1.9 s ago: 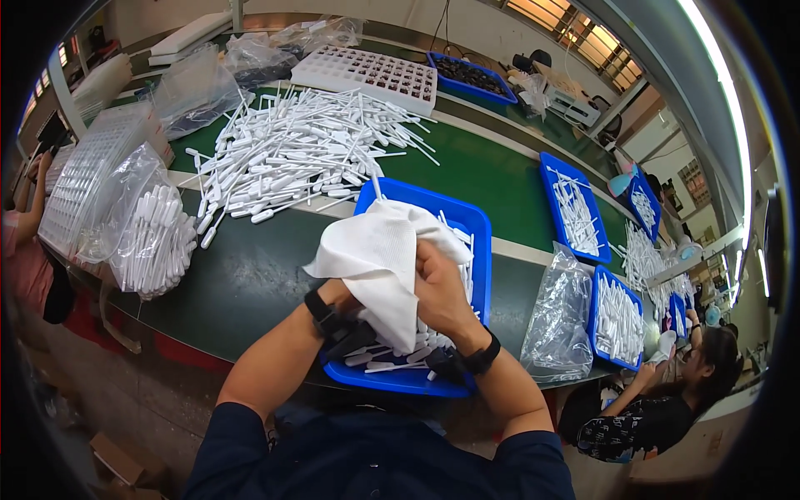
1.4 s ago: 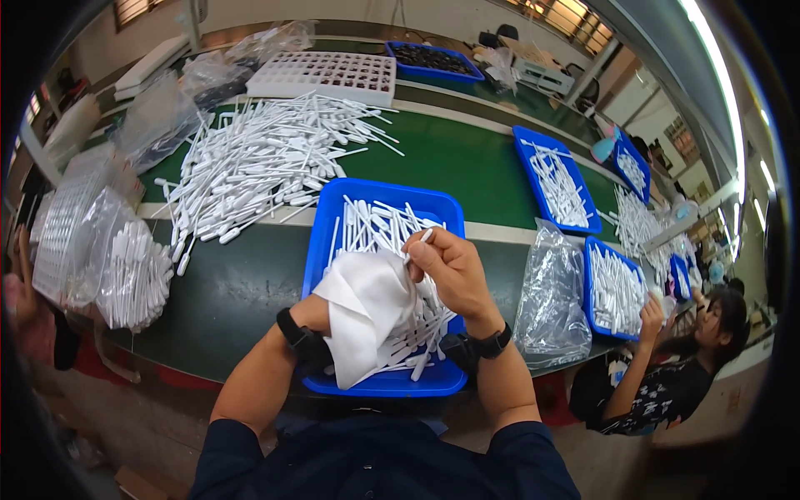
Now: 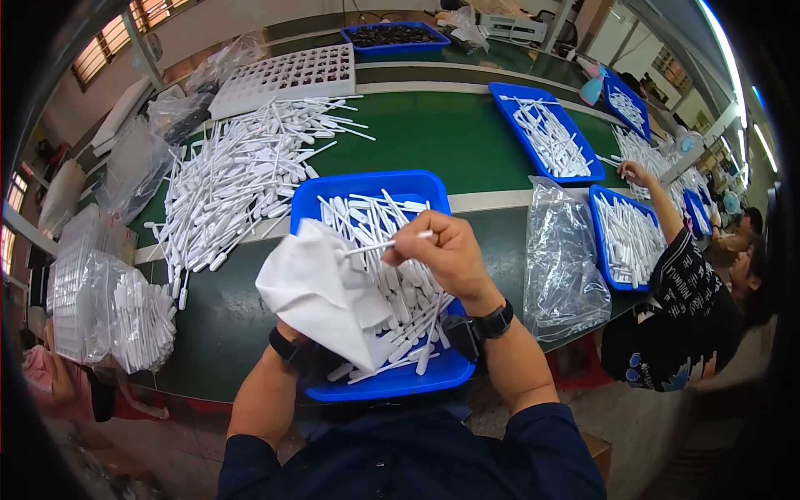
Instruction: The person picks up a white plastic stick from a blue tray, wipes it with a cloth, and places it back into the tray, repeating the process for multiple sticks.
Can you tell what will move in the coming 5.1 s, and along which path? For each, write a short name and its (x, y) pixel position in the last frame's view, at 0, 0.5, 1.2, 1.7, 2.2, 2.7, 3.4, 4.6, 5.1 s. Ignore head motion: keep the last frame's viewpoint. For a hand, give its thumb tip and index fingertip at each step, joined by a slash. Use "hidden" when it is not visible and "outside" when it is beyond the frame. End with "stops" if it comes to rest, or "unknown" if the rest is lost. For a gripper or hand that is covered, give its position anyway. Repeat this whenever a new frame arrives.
white cloth: (318, 292) (313, 291) (339, 272) (324, 281) (334, 301) (331, 304) (337, 310) (327, 294) (345, 286)
white plastic stick: (379, 245) (394, 253) hidden hidden hidden hidden hidden hidden hidden
white plastic stick: hidden hidden (301, 166) (373, 197) (384, 218) (389, 232) (388, 235) (383, 231) (542, 137)
left hand: (341, 273)/(340, 255) (304, 269)/(310, 248) (317, 252)/(335, 232) (327, 250)/(335, 227) (332, 274)/(346, 251) (355, 283)/(362, 261) (354, 292)/(357, 270) (341, 268)/(342, 252) (359, 270)/(363, 244)
right hand: (403, 237)/(395, 239) (429, 226)/(426, 221) (298, 160)/(306, 164) (367, 219)/(372, 200) (405, 217)/(400, 210) (393, 228)/(381, 230) (389, 231)/(380, 235) (397, 219)/(390, 223) (539, 136)/(538, 136)

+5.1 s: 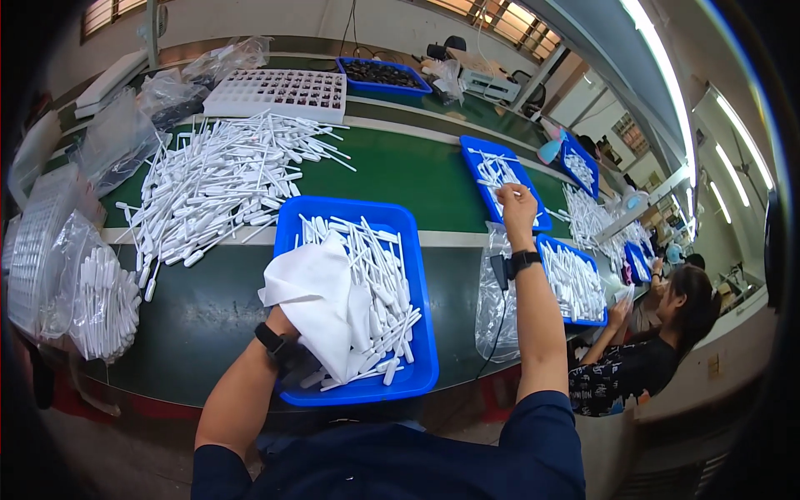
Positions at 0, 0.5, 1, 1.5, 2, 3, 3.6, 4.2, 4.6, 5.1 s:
white cloth: (319, 301) (321, 305) (318, 297) (315, 288) (300, 295) (303, 298) (310, 305) (301, 296) (295, 291) (297, 290)
white plastic stick: hidden hidden (335, 162) (341, 172) (344, 296) hidden (300, 242) (332, 285) (339, 288) (326, 267)
left hand: (334, 287)/(339, 264) (339, 293)/(344, 269) (338, 282)/(344, 261) (310, 259)/(321, 242) (312, 284)/(308, 259) (292, 277)/(295, 257) (318, 284)/(321, 263) (314, 269)/(320, 251) (280, 264)/(306, 249) (274, 260)/(299, 254)
right hand: (501, 189)/(501, 188) (358, 165)/(363, 165) (349, 171)/(360, 170) (357, 198)/(359, 206) (366, 309)/(364, 313) (366, 281)/(362, 278) (354, 296)/(351, 279) (353, 306)/(351, 295) (363, 300)/(351, 304) (363, 296)/(352, 295)

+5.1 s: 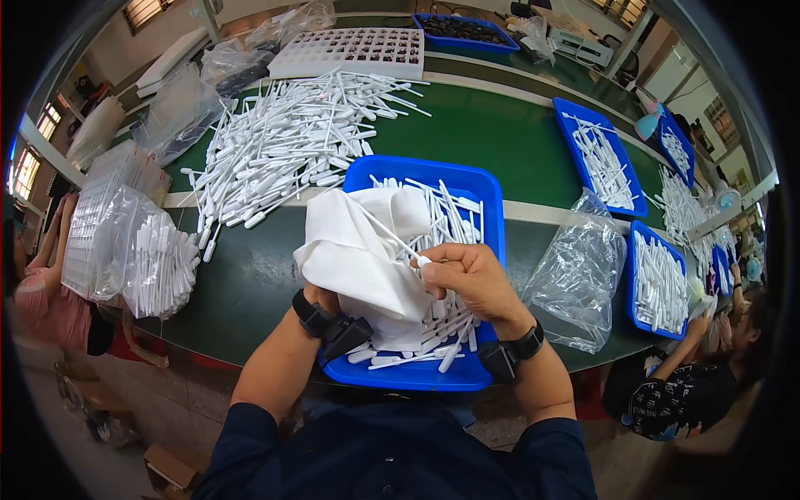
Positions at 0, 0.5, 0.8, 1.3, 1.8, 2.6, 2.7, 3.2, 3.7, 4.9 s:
white cloth: (362, 256) (361, 256) (361, 254) (370, 250) (384, 258) (367, 259) (369, 258) (400, 245) (411, 238) (400, 287)
white plastic stick: (392, 235) (412, 219) (451, 194) hidden hidden hidden hidden hidden hidden hidden
white plastic stick: hidden hidden hidden hidden (381, 112) (476, 187) (471, 189) hidden hidden (475, 234)
left hand: (339, 223)/(368, 217) (356, 223)/(378, 214) (356, 218)/(383, 210) (356, 216)/(378, 208) (377, 216)/(393, 210) (385, 244)/(394, 231) (386, 241)/(397, 226) (418, 248)/(419, 214) (443, 255)/(444, 225) (428, 278)/(434, 240)
right hand: (430, 271)/(418, 267) (441, 258)/(431, 255) (472, 236)/(465, 235) (403, 139)/(409, 140) (387, 126)/(400, 122) (488, 229)/(478, 228) (489, 232)/(479, 230) (425, 277)/(420, 273) (431, 259)/(427, 254) (489, 220)/(478, 225)

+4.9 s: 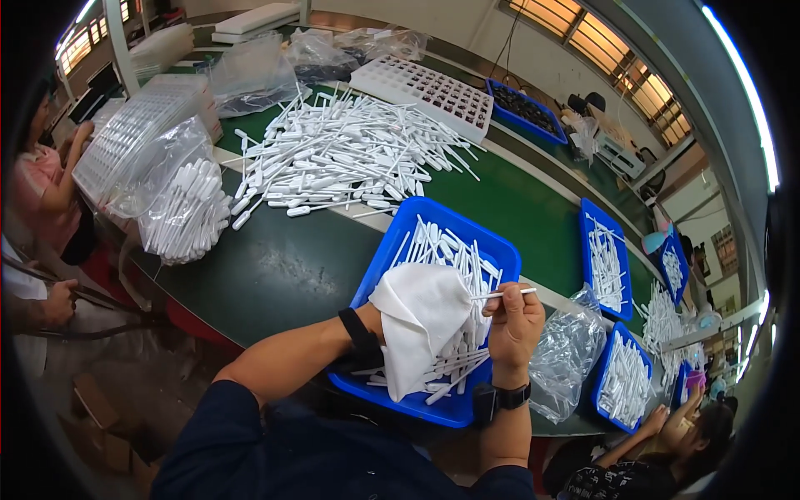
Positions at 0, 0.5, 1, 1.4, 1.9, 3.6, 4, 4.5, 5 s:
white cloth: (419, 320) (418, 307) (428, 298) (404, 273) (400, 275) (412, 319) (398, 324) (401, 313) (398, 315)
white plastic stick: hidden hidden hidden (428, 188) hidden (487, 293) (472, 298) (482, 295) (493, 293)
left hand: (446, 320)/(462, 289) (432, 289)/(454, 276) (432, 267)/(450, 260) (408, 244)/(428, 235) (404, 248)/(426, 239) (435, 301)/(452, 290) (433, 320)/(441, 304) (438, 307)/(446, 283) (432, 310)/(442, 293)
right hand: (513, 287)/(502, 289) (489, 243)/(493, 243) (394, 146)/(402, 143) (437, 213)/(441, 212) (426, 304)/(425, 295) (507, 280)/(493, 287) (491, 285)/(478, 296) unknown

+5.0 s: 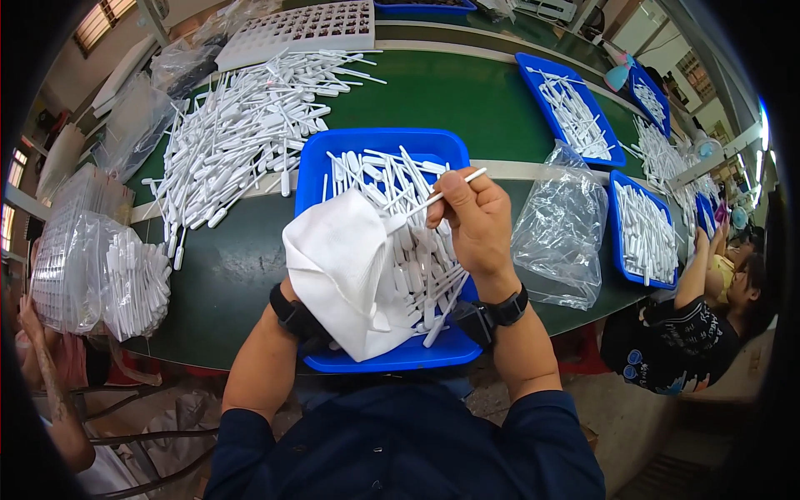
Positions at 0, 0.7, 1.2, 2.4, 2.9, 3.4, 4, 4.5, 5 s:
left hand: (377, 250)/(382, 225) (375, 252)/(382, 227) (337, 228)/(356, 216) (335, 222)/(354, 203) (351, 230)/(368, 213) (360, 241)/(367, 213) (383, 248)/(395, 230) (385, 251)/(393, 232) (378, 250)/(387, 227)
right hand: (446, 180)/(434, 193) (433, 194)/(425, 203) (451, 187)/(440, 200) (452, 180)/(442, 192) (448, 183)/(436, 197) (455, 175)/(442, 192) (431, 190)/(427, 202) (427, 199)/(423, 210) (426, 199)/(421, 210)

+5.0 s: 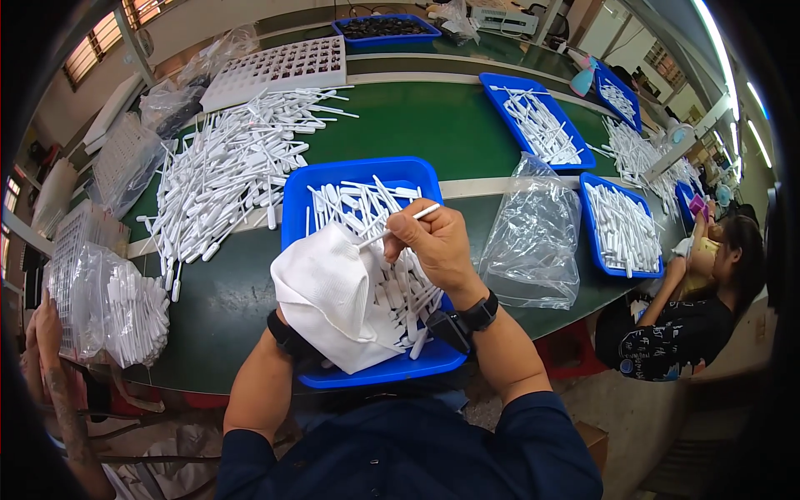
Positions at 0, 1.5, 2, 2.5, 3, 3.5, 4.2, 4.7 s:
white cloth: (330, 296) (342, 261) (347, 261) (347, 270) (355, 263) (324, 270) (318, 273) (318, 273)
white plastic stick: hidden hidden hidden hidden (361, 100) (354, 170) (359, 216) (365, 202)
white plastic stick: hidden hidden hidden hidden (397, 130) (375, 156) stops
left hand: (357, 272)/(364, 251) (323, 237)/(353, 215) (331, 237)/(358, 218) (336, 245)/(368, 235) (342, 237)/(360, 223) (318, 230)/(340, 214) (306, 237)/(323, 222) (299, 230)/(327, 221)
right hand: (395, 221)/(392, 232) (362, 117)/(367, 114) (345, 107)/(346, 107) (326, 109)/(326, 107) (364, 109)/(357, 96) (397, 155)/(399, 149) (391, 250)/(383, 248) (387, 240)/(380, 241)

